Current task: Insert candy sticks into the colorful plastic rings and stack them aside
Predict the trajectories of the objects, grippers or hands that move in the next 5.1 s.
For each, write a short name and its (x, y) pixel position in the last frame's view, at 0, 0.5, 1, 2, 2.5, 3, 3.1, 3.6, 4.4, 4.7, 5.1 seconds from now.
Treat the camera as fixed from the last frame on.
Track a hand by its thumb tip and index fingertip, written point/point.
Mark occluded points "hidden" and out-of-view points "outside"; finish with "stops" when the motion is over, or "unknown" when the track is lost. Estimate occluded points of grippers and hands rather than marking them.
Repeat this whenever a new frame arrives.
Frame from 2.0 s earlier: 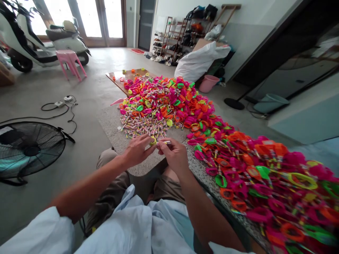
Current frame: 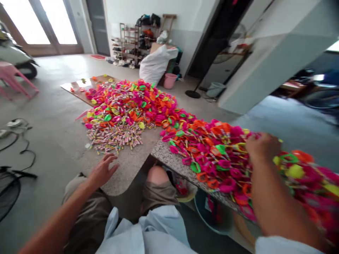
yellow plastic ring: (141, 126) (141, 126) (126, 143) (105, 181) (110, 180) (106, 183) (106, 183) (110, 185) (115, 184) (115, 186) (114, 187)
candy stick: hidden hidden hidden (135, 139) (119, 180) (121, 182) (119, 186) (118, 188) (123, 185) stops
left hand: (118, 164)/(118, 159) (108, 179)/(112, 176) (103, 173)/(105, 164) (101, 189)/(103, 187) (110, 194)/(109, 184) (109, 194)/(100, 195) (108, 194)/(100, 194) (109, 191)/(109, 184) (114, 188)/(116, 189) (116, 192)/(117, 188) (121, 193)/(118, 189)
right hand: (251, 128)/(244, 126) (142, 127)/(143, 125) (125, 145)/(124, 145) (135, 141)/(136, 141) (122, 180)/(123, 178) (117, 185)/(117, 182) (115, 188)/(116, 184) (113, 192)/(112, 188) (116, 188)/(118, 185) (118, 187)/(119, 185) (119, 188)/(119, 186)

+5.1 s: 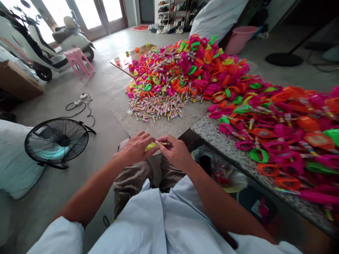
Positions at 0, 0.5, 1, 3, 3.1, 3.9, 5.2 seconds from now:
yellow plastic ring: (150, 146) (152, 146) (157, 148) hidden hidden hidden hidden
candy stick: (162, 143) (163, 146) (168, 148) hidden hidden hidden hidden
orange plastic ring: hidden hidden hidden hidden hidden (184, 88) (157, 131)
left hand: (158, 149)/(155, 146) (160, 150)/(158, 148) (166, 152)/(158, 155) (167, 136)/(166, 134) (165, 137)/(164, 135) (147, 142)/(148, 142) (157, 134)/(157, 134)
right hand: (157, 143)/(157, 143) (159, 147)/(157, 146) (165, 149)/(164, 147) unknown

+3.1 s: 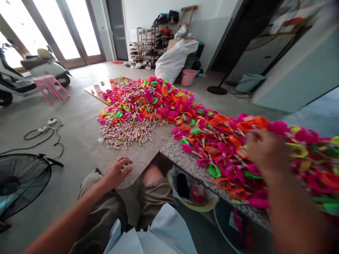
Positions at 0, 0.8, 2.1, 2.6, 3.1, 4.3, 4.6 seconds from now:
orange plastic ring: hidden (152, 115) (120, 165) (111, 167) (114, 173) (114, 177) (115, 177)
candy stick: hidden hidden hidden (125, 168) (122, 168) (131, 166) (129, 171)
left hand: (133, 166)/(134, 164) (115, 176)/(117, 175) (119, 169)/(121, 168) (104, 165)/(108, 166) (113, 166)/(112, 168) (121, 177)/(121, 174) (123, 180)/(123, 174)
right hand: (226, 135)/(220, 134) (150, 118)/(152, 119) (122, 174)/(124, 174) (119, 171)/(119, 165) (113, 173)/(122, 175) (129, 173)/(129, 171) (124, 180)/(125, 171)

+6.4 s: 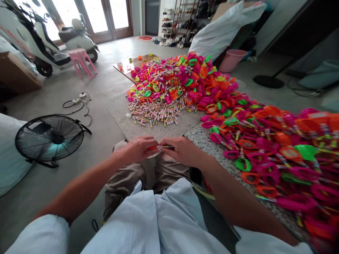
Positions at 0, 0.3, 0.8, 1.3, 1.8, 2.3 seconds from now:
orange plastic ring: (152, 148) (157, 151) outside hidden hidden hidden
candy stick: (165, 147) (169, 151) outside hidden hidden hidden
orange plastic ring: hidden hidden hidden hidden (192, 94) (162, 117)
left hand: (159, 152)/(156, 152) (164, 157)/(155, 159) (155, 146)/(160, 137) (149, 149)/(151, 145) (139, 148)/(142, 146) (146, 126)/(147, 124)
right hand: (162, 150)/(158, 150) (165, 156)/(163, 156) outside outside (188, 99)/(193, 99) (164, 120)/(161, 116)

